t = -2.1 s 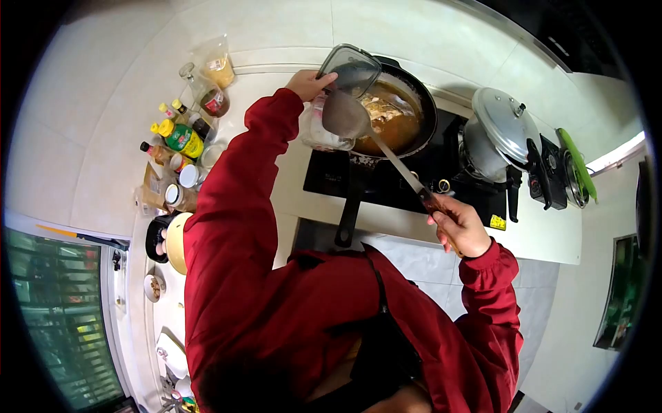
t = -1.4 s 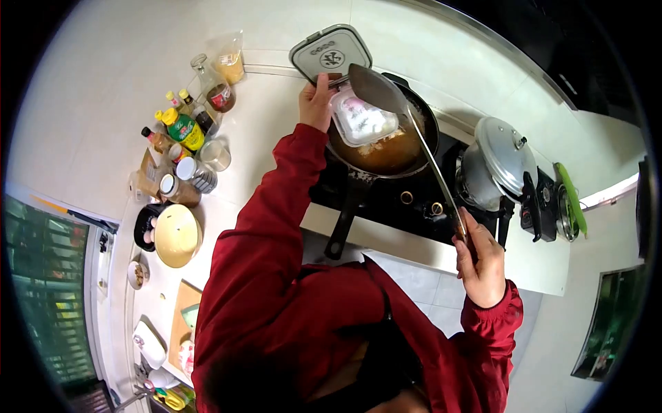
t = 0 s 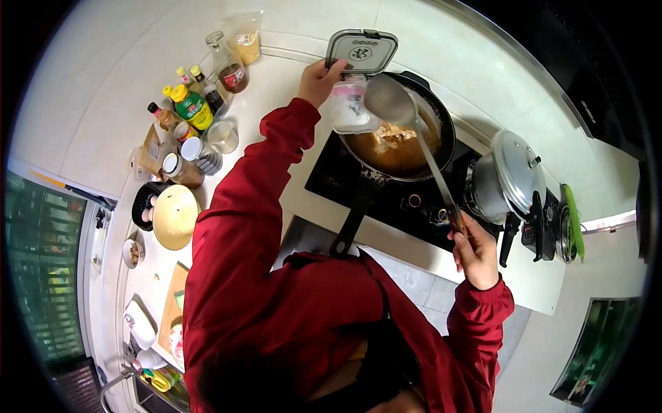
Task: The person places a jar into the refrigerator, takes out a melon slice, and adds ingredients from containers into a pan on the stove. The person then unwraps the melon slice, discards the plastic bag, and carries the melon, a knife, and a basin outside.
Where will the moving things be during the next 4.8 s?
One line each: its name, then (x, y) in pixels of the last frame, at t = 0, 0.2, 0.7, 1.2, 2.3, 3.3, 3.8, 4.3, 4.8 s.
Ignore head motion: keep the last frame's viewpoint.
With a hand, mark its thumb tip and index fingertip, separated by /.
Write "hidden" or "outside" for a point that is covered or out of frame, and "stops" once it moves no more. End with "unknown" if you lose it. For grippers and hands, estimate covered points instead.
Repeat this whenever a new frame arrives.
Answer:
clear seasoning container with gray hinged lid: (354, 104) (361, 108) (356, 123) (335, 120) (272, 106) (300, 117) (306, 136) (306, 119) (244, 109)
metal ladle with wooden handle: (426, 152) (417, 155) (402, 177) (405, 171) (432, 146) (391, 155) (368, 168) (385, 157) (431, 146)
left hand: (342, 62)/(348, 66) (356, 62)/(360, 69) (379, 81)/(369, 92) (353, 77)/(346, 90) (248, 87)/(254, 90) (313, 71)/(309, 82) (332, 93)/(321, 100) (302, 76)/(304, 84) (237, 104)/(236, 106)
right hand: (458, 238)/(457, 214) (448, 227)/(450, 204) (438, 222)/(427, 211) (449, 211)/(433, 205) (448, 194)/(454, 176) (452, 215)/(439, 199) (425, 226)/(413, 206) (434, 227)/(425, 207) (450, 198)/(448, 190)

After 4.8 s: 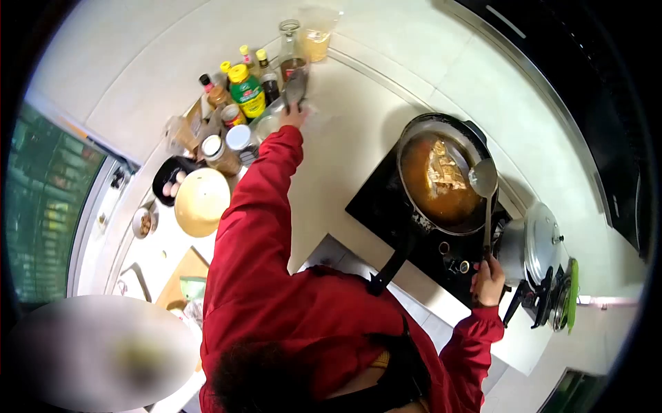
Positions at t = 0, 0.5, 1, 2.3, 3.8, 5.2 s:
clear seasoning container with gray hinged lid: (304, 112) (314, 112) (318, 120) (295, 130) stops
metal ladle with wooden handle: (488, 215) (475, 203) (462, 205) (352, 355) (352, 355) hidden
round winter melon slice: (176, 329) (176, 329) (176, 329) (180, 336) (176, 341) (166, 353)
clear plastic bag with red print: hidden hidden (188, 324) (194, 323) (184, 336) (179, 339)
left hand: (297, 103)/(294, 104) (287, 105)/(294, 111) (311, 118)/(310, 123) (180, 351)/(176, 355) (176, 356)/(171, 352) (166, 336)/(177, 328)
right hand: (485, 261)/(483, 253) (466, 247)/(468, 241) (458, 252)/(469, 244) (229, 342)/(228, 335) (196, 330)/(189, 311) (168, 351)/(171, 340)

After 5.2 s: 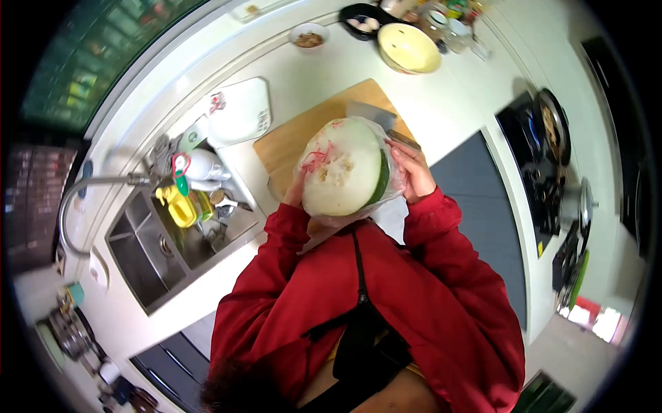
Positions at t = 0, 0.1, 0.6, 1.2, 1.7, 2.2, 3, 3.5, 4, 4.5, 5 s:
round winter melon slice: (344, 167) (365, 167) (451, 233) (485, 299) (445, 340) (432, 349) (419, 351) (408, 348) (410, 341) (402, 335) (439, 344)
clear plastic bag with red print: (336, 165) (355, 165) (444, 210) (494, 281) (457, 320) (445, 324) (423, 309) (422, 301) (414, 303) (399, 302) (399, 303)
left hand: (306, 162)/(322, 156) (326, 157)/(346, 152) (437, 206)/(445, 214) (486, 274)/(477, 284) (462, 318)/(451, 327) (448, 321)/(440, 328) (441, 298)/(438, 298) (424, 310)/(424, 308) (403, 307)/(411, 309) (392, 303)/(394, 303) (450, 316)/(433, 321)
right hand: (397, 148)/(386, 141) (419, 153)/(408, 143) (483, 238)/(487, 228) (483, 325)/(479, 323) (440, 354)/(436, 356) (430, 366)/(428, 365) (415, 365)/(415, 365) (402, 362)/(404, 363) (409, 355)/(405, 355) (402, 348)/(397, 349) (433, 357)/(435, 360)

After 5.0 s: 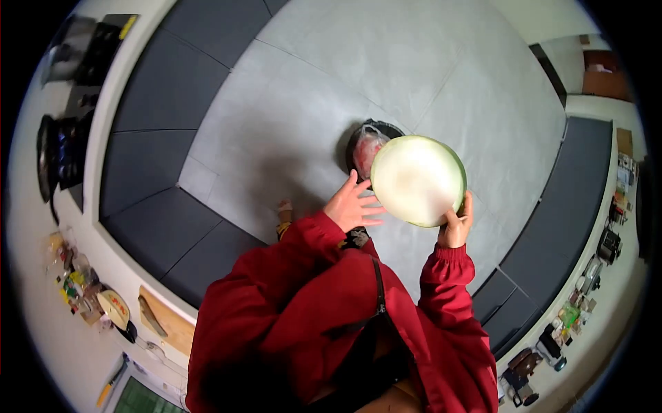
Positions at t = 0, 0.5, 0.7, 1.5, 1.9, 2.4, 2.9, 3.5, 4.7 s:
round winter melon slice: (418, 181) (256, 284) (237, 392) (220, 390) (206, 379) (136, 232) outside hidden hidden
cleaver with wooden handle: (152, 318) (152, 318) (152, 318) (171, 327) (169, 316) (282, 75) hidden hidden hidden
left hand: (351, 170)/(373, 181) (204, 252)/(219, 222) (200, 355)/(198, 347) (222, 403)/(208, 388) (202, 395)/(189, 376) (94, 233)/(106, 175) unknown
right hand: (443, 203)/(454, 187) (312, 328)/(275, 340) outside (167, 334)/(162, 329) (179, 332)/(173, 320) (327, 195)/(322, 158) unknown

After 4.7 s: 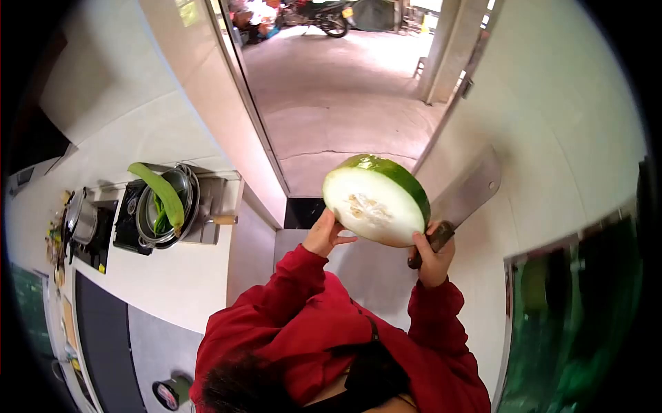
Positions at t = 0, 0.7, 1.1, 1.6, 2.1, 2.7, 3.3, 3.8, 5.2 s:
round winter melon slice: (376, 200) (355, 82) (345, 59) (306, 59) (270, 45) (246, 37) (238, 25) (221, 27) (219, 18)
cleaver with wooden handle: (462, 200) (396, 60) (374, 40) (346, 38) (339, 28) (282, 9) (265, 4) (242, 7) (253, 12)
round red plastic basin: hidden (224, 20) (224, 20) (224, 20) (224, 20) (224, 20) (224, 20) (224, 20) (246, 15)
left hand: (334, 206)/(345, 200) (330, 97)/(326, 93) (331, 70)/(325, 71) (295, 62)/(298, 66) (266, 47)/(267, 49) (245, 38)/(245, 40) (238, 26)/(238, 27) (222, 27)/(221, 29) (216, 19)/(215, 20)
right hand: (417, 236)/(431, 234) (386, 82)/(389, 83) (370, 55)/(371, 56) (344, 46)/(345, 50) (337, 32)/(339, 34) (284, 14)/(286, 15) (266, 8)/(267, 8) (243, 10)/(243, 11) (250, 15)/(251, 16)

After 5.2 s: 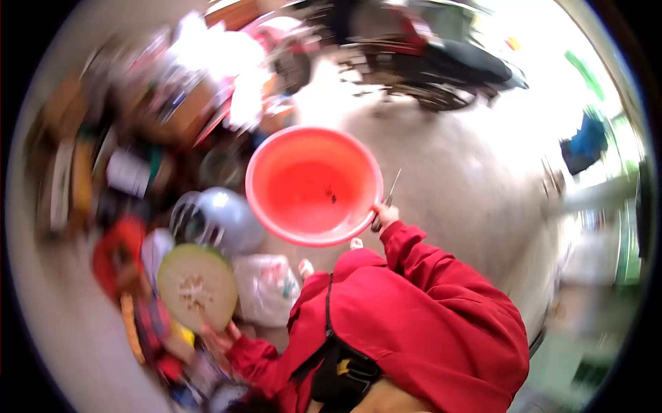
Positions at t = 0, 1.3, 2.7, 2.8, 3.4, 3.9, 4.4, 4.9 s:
round winter melon slice: (197, 288) (552, 139) (556, 87) (554, 83) (557, 75) (554, 65) (555, 62) (562, 69)
cleaver with wooden handle: (392, 192) (549, 236) (570, 124) (569, 118) (568, 105) (568, 94) (569, 88) (573, 92)
round red plastic basin: (313, 186) (546, 205) (559, 108) (559, 103) (560, 93) (561, 84) (562, 79) (567, 86)
left hand: (217, 328)/(202, 318) (543, 129)/(544, 135) (554, 83)/(551, 84) (552, 80)/(549, 80) (555, 70)/(553, 72) (552, 61)/(552, 63) (553, 58)/(552, 58) (560, 64)/(559, 66)
right hand: (372, 205)/(372, 207) (550, 228)/(548, 230) (566, 121)/(566, 122) (566, 115)/(565, 117) (567, 102)/(567, 103) (567, 92)/(567, 93) (568, 85)/(567, 86) (571, 90)/(571, 91)

